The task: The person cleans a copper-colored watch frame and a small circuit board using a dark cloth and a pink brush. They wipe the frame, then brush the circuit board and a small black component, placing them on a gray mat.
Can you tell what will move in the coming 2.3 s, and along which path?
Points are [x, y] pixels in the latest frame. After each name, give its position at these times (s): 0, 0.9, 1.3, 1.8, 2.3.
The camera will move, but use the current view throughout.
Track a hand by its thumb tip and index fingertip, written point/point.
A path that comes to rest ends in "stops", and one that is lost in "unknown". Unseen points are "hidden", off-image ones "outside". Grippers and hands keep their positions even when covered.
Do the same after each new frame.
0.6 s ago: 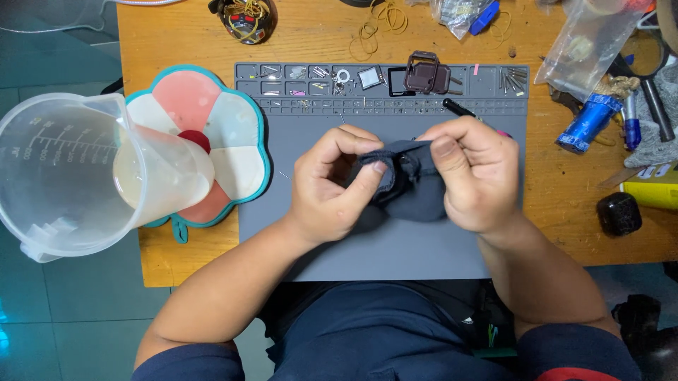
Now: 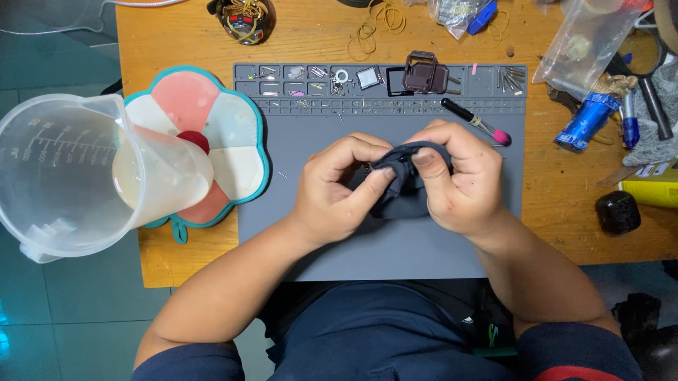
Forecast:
left hand: [389, 168]/[390, 161] [389, 174]/[383, 145] [395, 176]/[387, 153] [392, 170]/[387, 162] [392, 170]/[390, 162]
right hand: [417, 145]/[405, 148] [426, 158]/[431, 153] [423, 168]/[437, 168] [408, 171]/[412, 157] [409, 171]/[422, 162]

